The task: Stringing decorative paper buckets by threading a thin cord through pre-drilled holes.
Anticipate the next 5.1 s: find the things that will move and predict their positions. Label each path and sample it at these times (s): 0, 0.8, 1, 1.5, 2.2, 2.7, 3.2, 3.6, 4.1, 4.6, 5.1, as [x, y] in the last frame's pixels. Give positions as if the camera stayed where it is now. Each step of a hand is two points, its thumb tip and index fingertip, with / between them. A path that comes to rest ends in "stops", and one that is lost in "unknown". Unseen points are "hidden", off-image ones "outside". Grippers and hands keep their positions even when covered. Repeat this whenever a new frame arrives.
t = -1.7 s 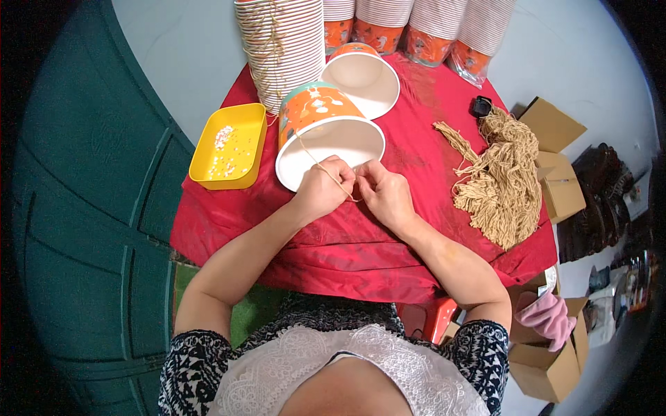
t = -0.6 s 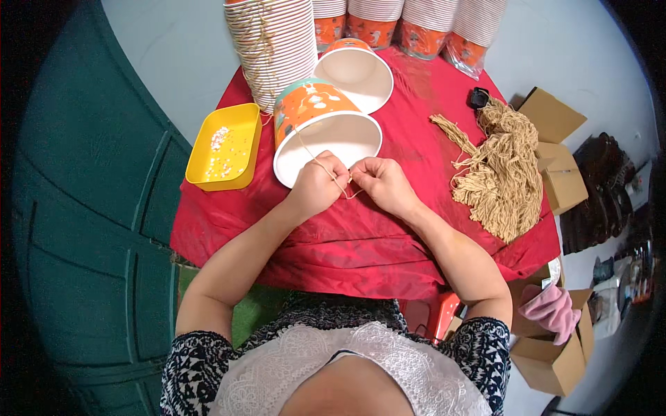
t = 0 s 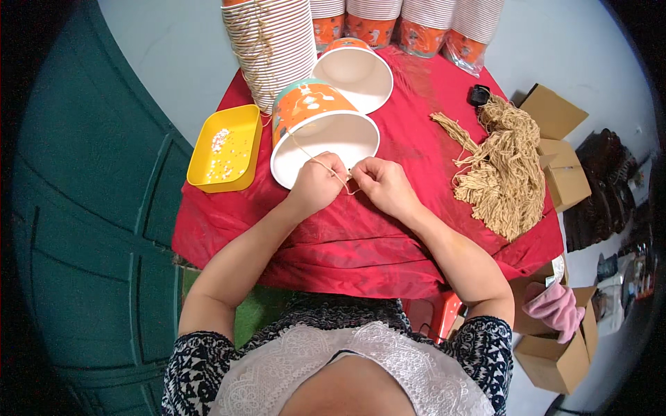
orange paper bucket with teal base: [322, 128] [317, 131] [314, 133] [308, 137] [292, 143] [299, 140] [305, 137] [299, 140] [290, 151] [316, 135] [310, 129]
thin tan cord: [329, 170] [322, 165] [320, 163] [323, 150] [323, 148] [324, 145] [321, 148] [323, 148] [343, 159] [345, 167] [325, 166]
left hand: [341, 171]/[339, 176] [335, 171]/[333, 175] [332, 167]/[330, 173] [336, 154]/[332, 161] [333, 152]/[332, 157] [334, 153]/[333, 158] [338, 156]/[337, 161] [335, 152]/[334, 158] [337, 152]/[336, 158] [339, 156]/[336, 159] [335, 173]/[335, 177]
right hand: [360, 174]/[359, 177] [364, 188]/[360, 185] [360, 183]/[357, 182] [356, 170]/[352, 167] [358, 171]/[354, 170] [357, 169]/[354, 168] [356, 171]/[353, 167] [357, 172]/[355, 171] [361, 174]/[356, 174] [358, 172]/[357, 174] [364, 180]/[367, 192]

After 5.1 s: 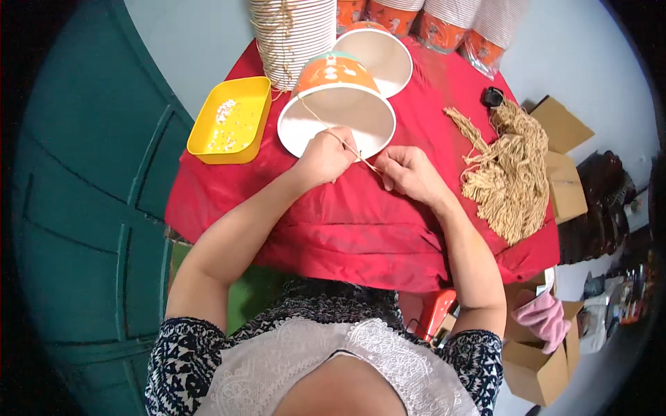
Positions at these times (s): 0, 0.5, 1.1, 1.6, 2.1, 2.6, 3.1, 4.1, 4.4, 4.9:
orange paper bucket with teal base: [336, 105] [331, 108] [345, 110] [362, 70] [309, 100] [308, 124] [304, 125] [319, 114] [324, 119] [346, 133]
thin tan cord: [343, 144] [342, 151] [350, 152] [365, 161] [336, 186] [339, 215] [332, 214] [391, 168] [391, 167] [398, 184]
left hand: [351, 153]/[351, 156] [348, 155]/[347, 158] [355, 165]/[357, 159] [264, 104]/[272, 103] [246, 125]/[278, 99] [246, 175]/[262, 129] [213, 151]/[265, 115] [262, 137]/[291, 110] [275, 140]/[300, 116] [307, 151]/[311, 125]
right hand: [381, 161]/[381, 174] [378, 175]/[380, 179] [384, 141]/[380, 160] [407, 114]/[393, 132] [390, 143]/[383, 145] [371, 140]/[383, 147] [387, 159]/[389, 161] [326, 205]/[319, 178] [314, 204]/[310, 182] [325, 216]/[323, 202]

